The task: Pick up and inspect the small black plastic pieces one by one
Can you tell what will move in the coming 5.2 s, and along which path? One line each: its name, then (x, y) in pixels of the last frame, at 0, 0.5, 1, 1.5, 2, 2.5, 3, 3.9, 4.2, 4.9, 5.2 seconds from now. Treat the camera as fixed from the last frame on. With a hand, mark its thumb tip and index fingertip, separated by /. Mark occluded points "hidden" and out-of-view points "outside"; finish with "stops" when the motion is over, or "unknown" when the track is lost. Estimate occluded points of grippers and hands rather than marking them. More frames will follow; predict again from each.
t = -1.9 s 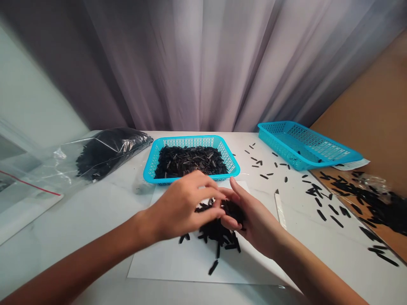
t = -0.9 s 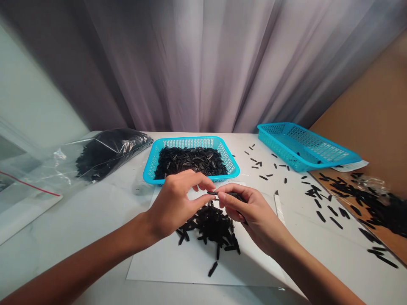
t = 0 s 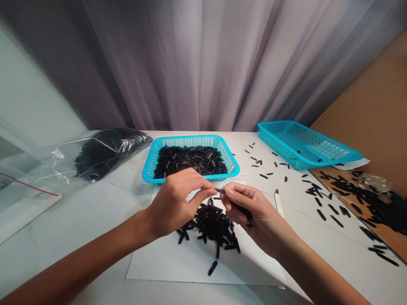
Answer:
handful of black plastic pieces: (241, 211) (237, 205) (230, 221) (233, 218) (243, 211) (242, 211) (239, 214) (238, 212) (231, 212) (230, 219) (233, 214)
small black plastic piece: hidden hidden hidden (212, 201) (217, 189) (222, 192) (220, 191) hidden hidden hidden hidden
left hand: (214, 190)/(215, 195) (183, 156)/(183, 142) (215, 205)/(216, 207) (210, 199)/(217, 203) (212, 193)/(216, 189) (212, 195)/(220, 194) (213, 192)/(220, 191) (200, 168)/(199, 172) (206, 178)/(204, 168) (215, 212)/(218, 221) (213, 198)/(221, 198)
right hand: (223, 186)/(229, 206) (229, 178)/(214, 185) (225, 183)/(216, 226) (215, 194)/(217, 210) (222, 186)/(220, 190) (223, 189)/(229, 202) (224, 188)/(228, 201) (225, 185)/(216, 193) (231, 177)/(213, 191) (224, 183)/(211, 208) (217, 192)/(213, 203)

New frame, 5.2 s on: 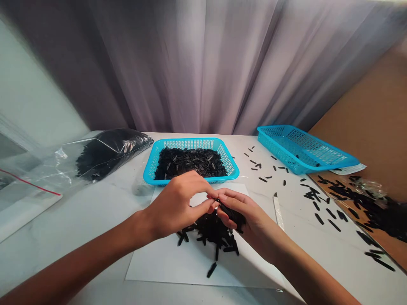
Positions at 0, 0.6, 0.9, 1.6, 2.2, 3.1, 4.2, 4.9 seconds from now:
handful of black plastic pieces: (233, 216) (240, 204) (241, 201) (243, 215) (244, 216) (233, 223) (242, 214) (243, 216)
small black plastic piece: (216, 201) (216, 192) (218, 192) (220, 193) (221, 194) hidden hidden hidden
small black plastic piece: hidden hidden hidden hidden hidden (224, 208) (221, 193) (219, 193)
left hand: (214, 200)/(221, 200) (212, 194)/(217, 191) (213, 194)/(215, 192) (214, 192)/(219, 194) (215, 192)/(219, 197) (219, 208)/(224, 209) (212, 191)/(219, 192) (213, 190)/(216, 192)
right hand: (217, 194)/(213, 205) (220, 193)/(216, 193) (220, 193)/(218, 195) (224, 190)/(222, 199) (225, 192)/(225, 205) (224, 188)/(215, 215) (224, 199)/(227, 196) (223, 191)/(223, 199)

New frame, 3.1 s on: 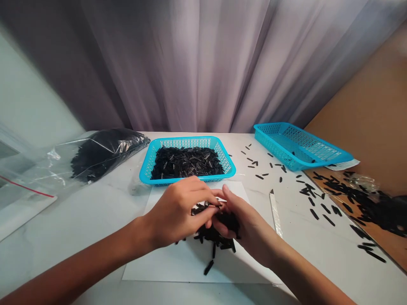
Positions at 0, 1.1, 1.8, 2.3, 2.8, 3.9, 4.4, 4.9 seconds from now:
handful of black plastic pieces: (229, 221) (238, 212) (238, 214) (240, 216) (241, 216) (236, 215) (234, 215) (237, 205)
small black plastic piece: (219, 206) (216, 191) (214, 191) (215, 191) (216, 191) (213, 194) (162, 189) (108, 185)
left hand: (215, 206)/(220, 207) (208, 190)/(215, 190) (209, 188)/(212, 191) (212, 188)/(214, 191) (213, 188)/(213, 193) (213, 189)/(211, 202) (207, 186)/(206, 186) (210, 193)/(213, 195)
right hand: (219, 186)/(211, 213) (220, 197)/(223, 195) (219, 189)/(219, 198) (220, 189)/(218, 197) (221, 189)/(220, 200) (218, 189)/(221, 207) (216, 193)/(210, 192) (219, 192)/(218, 189)

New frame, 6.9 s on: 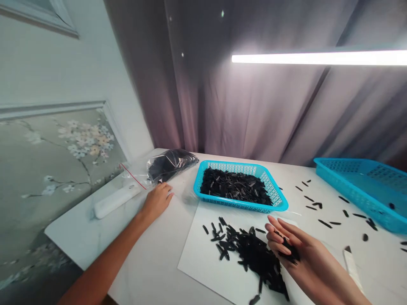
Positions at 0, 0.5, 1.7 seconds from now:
handful of black plastic pieces: (289, 250) (271, 236) hidden
pile of black plastic pieces: (253, 252) (253, 252) (240, 247)
small black plastic piece: (203, 186) (223, 183) hidden
left hand: (176, 187)/(174, 184) (224, 184)/(223, 177) (244, 219)/(244, 208)
right hand: (274, 220)/(277, 220) (256, 227)/(252, 221) (225, 274)/(230, 222)

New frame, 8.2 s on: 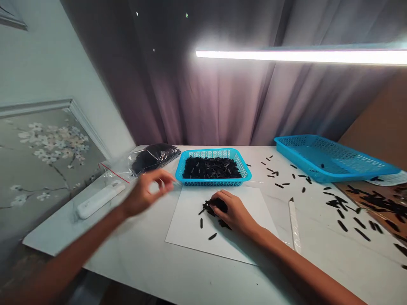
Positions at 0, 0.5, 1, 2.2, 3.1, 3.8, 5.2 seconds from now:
handful of black plastic pieces: (218, 205) (235, 200) (234, 205) (231, 211) (251, 204) (234, 213) (237, 204)
small black plastic piece: hidden hidden (225, 193) (220, 202) (231, 264) stops
left hand: (177, 187)/(177, 178) (211, 213)/(212, 205) (227, 214)/(224, 195) (211, 197)/(214, 197) (211, 201)/(214, 205) (217, 206)/(221, 202) (212, 199)/(214, 198)
right hand: (211, 205)/(209, 204) (226, 184)/(224, 185) (228, 188)/(226, 187) (218, 192)/(219, 198) (245, 177)/(245, 176) (217, 197)/(214, 208) (219, 201)/(218, 205)

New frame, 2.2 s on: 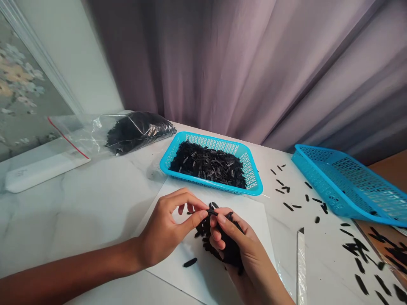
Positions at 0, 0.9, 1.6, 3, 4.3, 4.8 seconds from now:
handful of black plastic pieces: (231, 247) (261, 237) (236, 257) (243, 241) (250, 226) hidden
small black plastic piece: (212, 213) outside stops
left hand: (204, 211)/(208, 213) (201, 218)/(205, 225) (209, 230)/(218, 224) (206, 222)/(210, 223) (205, 229)/(208, 231) (205, 227)/(209, 229)
right hand: (218, 211)/(214, 216) (260, 193)/(260, 192) (214, 220)/(204, 232) (215, 226)/(212, 227) (243, 199)/(241, 206) (309, 200)/(267, 194)

